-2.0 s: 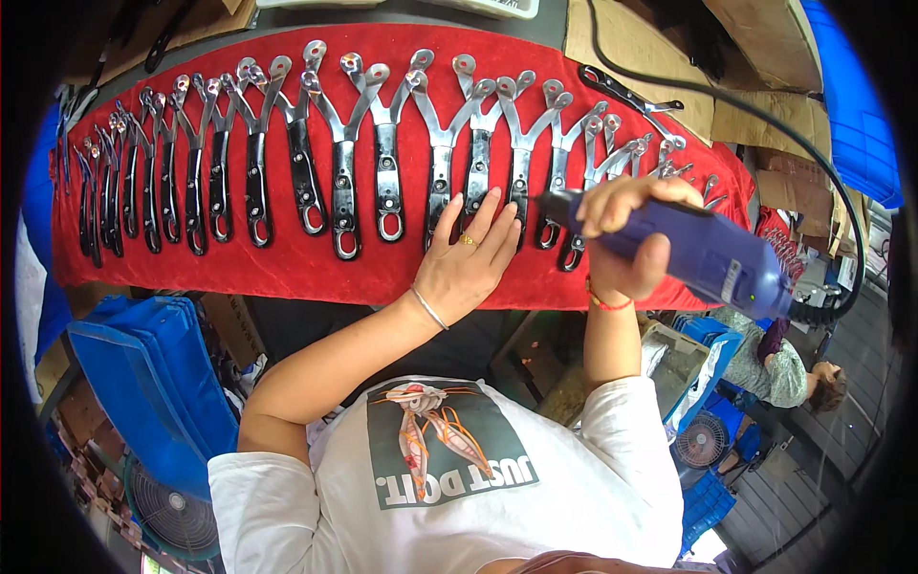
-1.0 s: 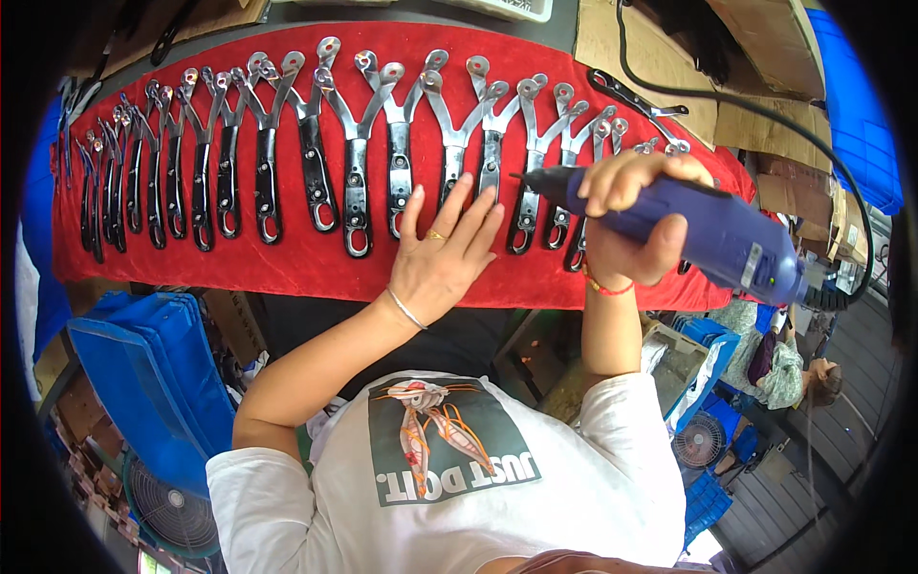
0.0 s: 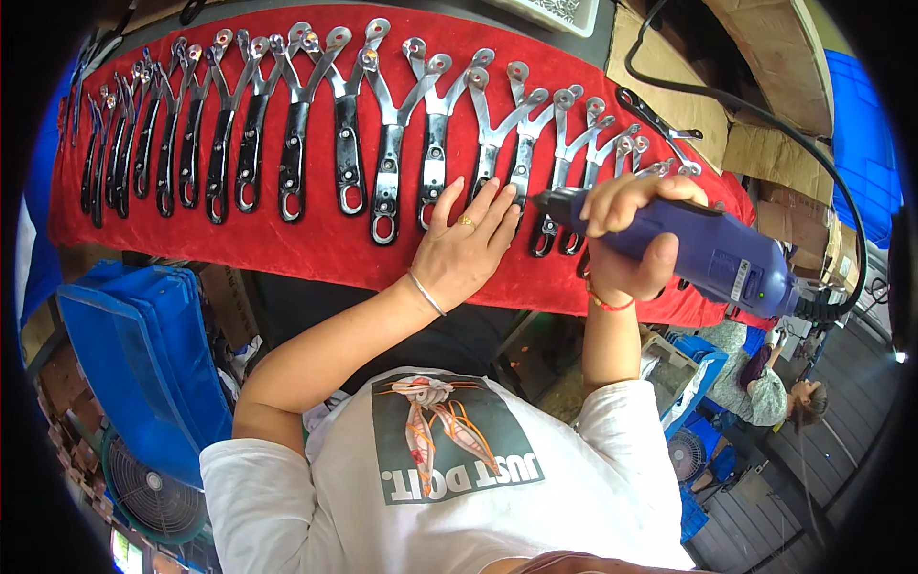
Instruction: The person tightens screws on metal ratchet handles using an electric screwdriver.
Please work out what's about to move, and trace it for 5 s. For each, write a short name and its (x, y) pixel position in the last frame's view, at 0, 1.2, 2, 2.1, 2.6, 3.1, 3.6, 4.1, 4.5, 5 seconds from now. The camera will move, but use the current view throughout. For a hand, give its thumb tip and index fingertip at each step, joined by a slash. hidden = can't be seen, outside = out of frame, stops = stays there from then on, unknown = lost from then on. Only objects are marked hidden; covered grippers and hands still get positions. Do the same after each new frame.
purple electric screwdriver: (681, 244) (646, 223) (629, 272) (629, 270) (618, 269) (590, 151) (582, 171) (576, 223) (579, 188) (561, 215)
left hand: (503, 242)/(512, 212) (471, 262)/(479, 225) (474, 259)/(478, 230) (476, 258)/(478, 231) (473, 259)/(477, 235) (434, 242)/(437, 200) (434, 236)/(437, 204) stops
right hand: (671, 248)/(671, 177) (625, 233)/(629, 151) (616, 293)/(615, 200) (614, 287)/(615, 199) (577, 297)/(589, 209) (575, 158)/(570, 80) (549, 191)/(550, 100) (524, 246)/(534, 146) (552, 202)/(547, 113) (531, 240)/(533, 138)

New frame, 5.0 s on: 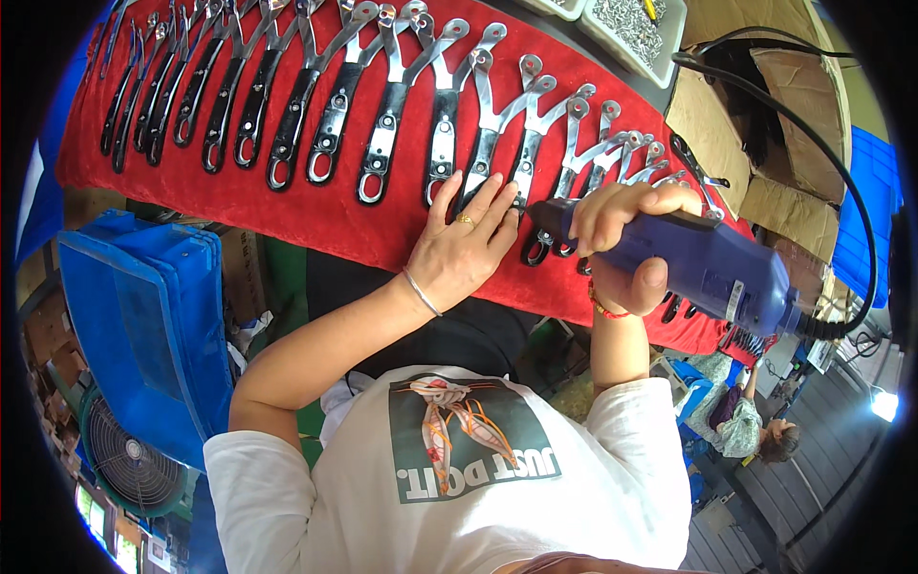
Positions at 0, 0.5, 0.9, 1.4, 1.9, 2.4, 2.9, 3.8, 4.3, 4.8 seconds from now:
purple electric screwdriver: (677, 261) (677, 251) (663, 285) (665, 224) (638, 212) (626, 269) (603, 293) (576, 107) (585, 99) (566, 80)
left hand: (500, 239)/(508, 218) (500, 240)/(508, 218) (506, 236)/(512, 218) (471, 257)/(481, 218) (464, 247)/(473, 215) (466, 245)/(467, 220) (460, 243)/(468, 219) (441, 217)/(447, 182) (440, 220)/(451, 184) (442, 219)/(455, 180)
right hand: (661, 278)/(657, 193) (684, 267)/(671, 191) (611, 310)/(638, 224) (667, 250)/(659, 148) (588, 223)/(594, 129) (591, 299)/(604, 198) (533, 312)/(555, 219) (535, 117)/(543, 41) (589, 116)/(568, 30) (513, 90)/(522, 17)

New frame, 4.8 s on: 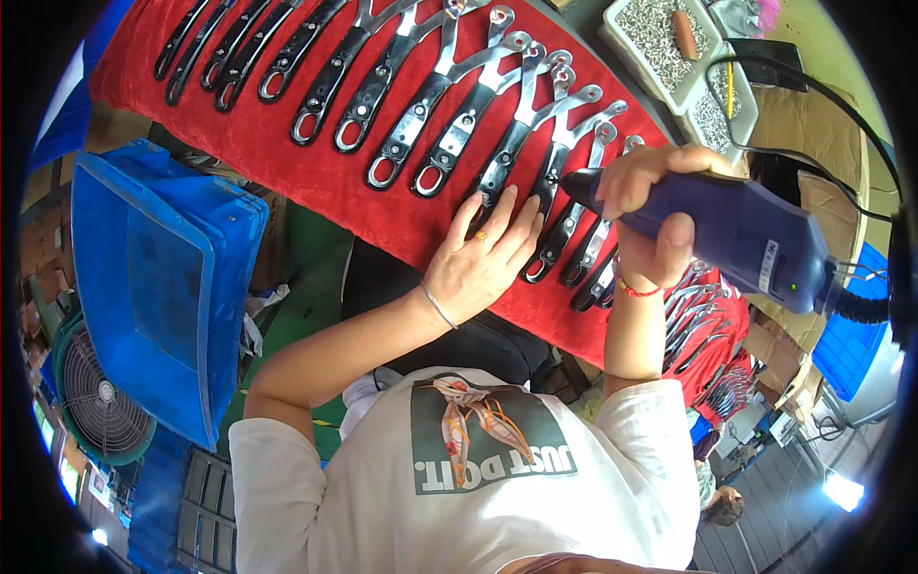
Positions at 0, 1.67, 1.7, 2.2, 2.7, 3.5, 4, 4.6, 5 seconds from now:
purple electric screwdriver: (709, 230) (696, 307) (697, 305) (701, 311) (697, 300) (700, 362) (658, 360) (649, 362) (647, 365)
forked metal ratchet handle with black grip: (549, 174) (549, 174) (549, 174) (549, 174) (549, 174) (551, 164) (603, 124) (663, 147) (662, 141)
right hand: (685, 233)/(685, 148) (684, 317)/(694, 235) (685, 316)/(695, 235) (674, 319)/(684, 230) (662, 311)/(677, 226) (709, 364)/(711, 333) (678, 357)/(670, 338) (670, 356)/(659, 339) (667, 358)/(658, 343)

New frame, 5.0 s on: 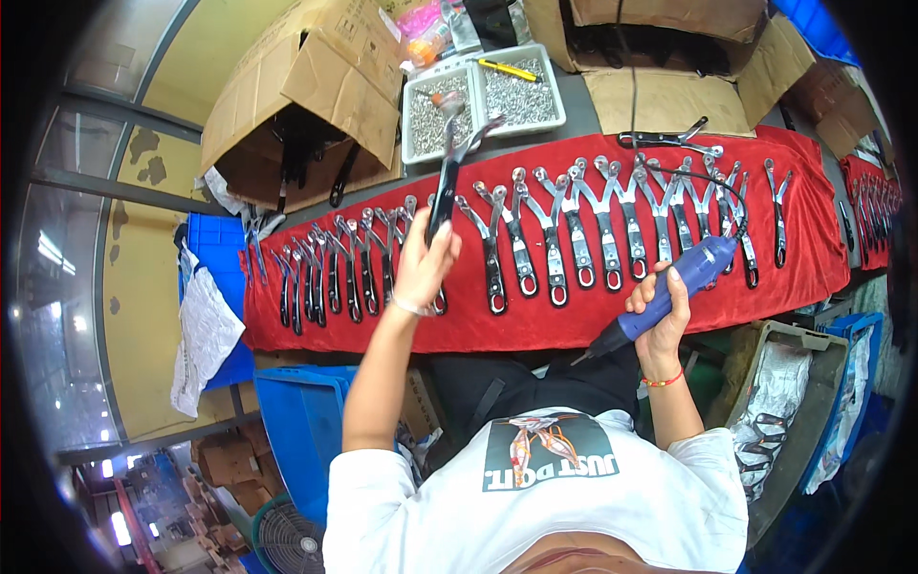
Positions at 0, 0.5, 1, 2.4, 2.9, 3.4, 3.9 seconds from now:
purple electric screwdriver: (668, 294) (646, 284) (683, 289) (644, 268) (597, 250) (507, 242) (458, 260)
forked metal ratchet handle with black grip: (446, 187) (463, 291) stops
left hand: (450, 227)/(449, 215) (471, 305)/(455, 293) (519, 124)/(518, 116) (465, 287)/(460, 282) (476, 287)/(470, 283) (475, 298)/(471, 288) (487, 307)/(471, 289)
right hand: (676, 270)/(661, 267) (650, 261)/(635, 259) (691, 266)/(674, 262) (658, 239)/(638, 236) (606, 220)/(586, 213) (506, 233)/(498, 198) (447, 267)/(452, 222)

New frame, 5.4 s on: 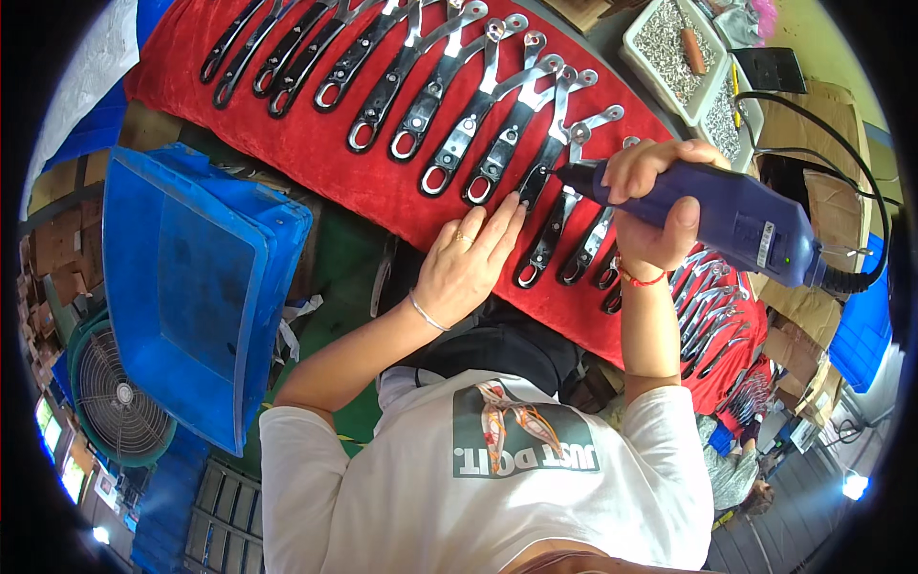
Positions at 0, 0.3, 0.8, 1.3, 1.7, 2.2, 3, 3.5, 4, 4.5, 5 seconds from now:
purple electric screwdriver: (709, 212) (691, 198) (684, 245) (678, 249) (665, 241) (655, 241) (647, 135) (627, 174) (614, 163) (589, 91) (568, 79)
left hand: (500, 246)/(518, 213) (499, 246)/(522, 208) (501, 249)/(522, 214) (504, 250)/(523, 215) (502, 252)/(518, 220) (504, 252)/(519, 221) (482, 216)/(498, 172) (479, 216)/(490, 182) (480, 219)/(493, 183) (451, 203)/(452, 167) (447, 207)/(456, 165)
right hand: (692, 210)/(687, 140) (657, 202)/(650, 126) (660, 258)/(664, 167) (658, 265)/(658, 177) (655, 280)/(654, 183) (626, 281)/(629, 183) (627, 164)/(612, 72) (630, 235)/(611, 116) (611, 220)/(590, 103) (610, 104)/(577, 21) (582, 95)/(549, 14)

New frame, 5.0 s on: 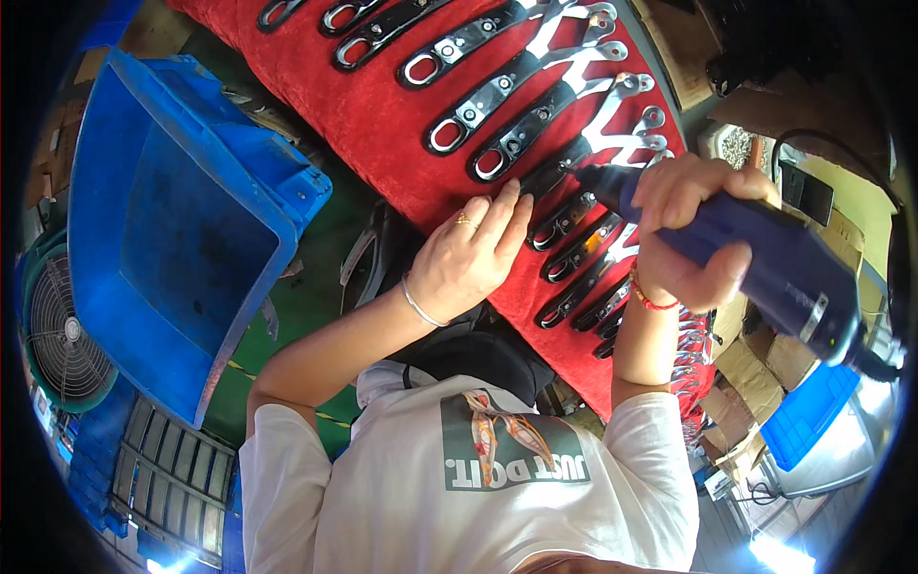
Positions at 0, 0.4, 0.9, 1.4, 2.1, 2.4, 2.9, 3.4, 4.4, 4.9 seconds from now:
purple electric screwdriver: (739, 251) (722, 300) (706, 310) (760, 194) (752, 174) (749, 193) (730, 224) (729, 216) (725, 81) (727, 70)
left hand: (501, 233)/(529, 195) (500, 232)/(525, 199) (505, 233)/(523, 203) (487, 190)/(515, 149) (483, 193)/(518, 149) (485, 194)/(517, 150) (483, 196)/(510, 159) (488, 200)/(507, 158) (452, 167)/(470, 122) (451, 163)/(471, 120)
right hand: (750, 287)/(744, 168) (712, 363)/(728, 224) (681, 367)/(702, 238) (787, 227)/(771, 109) (777, 194)/(755, 91) (718, 211)/(717, 87) (715, 282)/(718, 142) (711, 278)/(691, 115) (683, 81)/outside (666, 62)/outside

